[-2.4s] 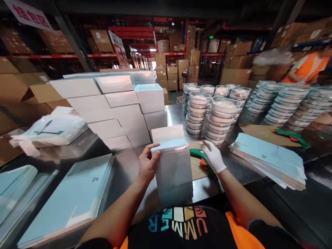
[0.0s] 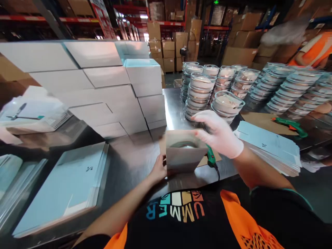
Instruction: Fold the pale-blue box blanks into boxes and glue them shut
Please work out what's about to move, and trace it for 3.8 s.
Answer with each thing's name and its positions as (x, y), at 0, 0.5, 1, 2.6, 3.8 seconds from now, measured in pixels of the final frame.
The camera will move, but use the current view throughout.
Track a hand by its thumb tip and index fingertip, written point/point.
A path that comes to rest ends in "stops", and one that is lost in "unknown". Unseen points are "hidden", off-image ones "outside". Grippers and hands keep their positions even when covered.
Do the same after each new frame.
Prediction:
pale-blue box: (184, 152) (177, 153) (177, 152) (176, 156) (174, 157)
green glue gun: (211, 156) (211, 156) (211, 156) hidden (204, 144)
left hand: (177, 172)/(169, 157) (171, 162)/(164, 146) (172, 160)/(168, 149) (164, 146)/(162, 142) (168, 155)/(169, 150)
right hand: (191, 132)/(189, 122) (188, 141)/(186, 136) (197, 139)/(197, 131) unknown

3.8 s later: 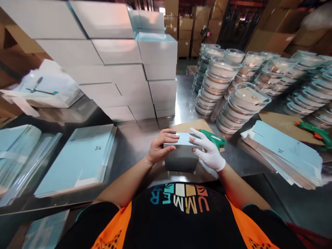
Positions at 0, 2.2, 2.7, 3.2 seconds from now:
pale-blue box: (79, 158) (91, 156) (119, 138) (164, 136)
left hand: (175, 148)/(176, 143) (84, 148)/(60, 148) (91, 139)/(93, 141) (166, 143)/(141, 124)

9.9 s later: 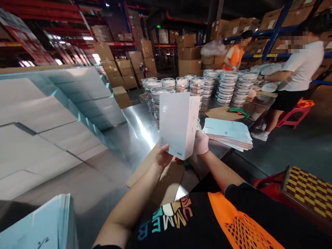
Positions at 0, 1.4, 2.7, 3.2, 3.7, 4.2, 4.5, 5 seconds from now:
pale-blue box: (178, 125) (150, 165) (142, 167) (151, 169) (147, 169) (152, 173) (150, 172) (146, 174)
green glue gun: hidden (175, 153) (185, 132) (162, 153) (175, 155) stops
left hand: (167, 145)/(169, 136) (153, 180)/(138, 167) (133, 168)/(128, 162) (148, 165)/(142, 159) (136, 169)/(133, 163) (141, 174)/(131, 170) (142, 176)/(140, 168) (143, 180)/(135, 166)

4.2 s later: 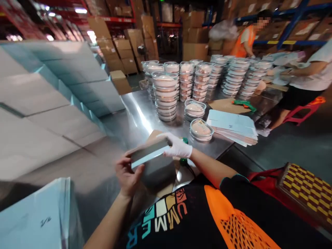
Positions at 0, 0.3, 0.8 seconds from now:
left hand: (142, 163)/(131, 158) (143, 165)/(141, 157) (144, 169)/(136, 155)
right hand: (159, 155)/(158, 142) (162, 156)/(157, 150) (161, 157)/(153, 155)

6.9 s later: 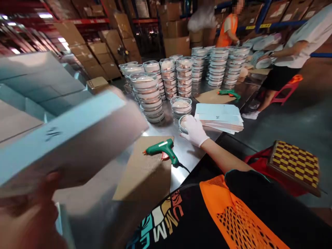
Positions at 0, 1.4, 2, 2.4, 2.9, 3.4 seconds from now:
pale-blue box: hidden (127, 184) (133, 174) (131, 165) (139, 166) (133, 166)
green glue gun: (163, 149) (163, 149) (161, 147) (171, 124) (140, 155) (164, 146)
right hand: (179, 135)/(178, 129) (136, 164)/(133, 152) (165, 154)/(166, 141) (170, 140)/(171, 131) (148, 159)/(152, 160) (163, 136)/(169, 142)

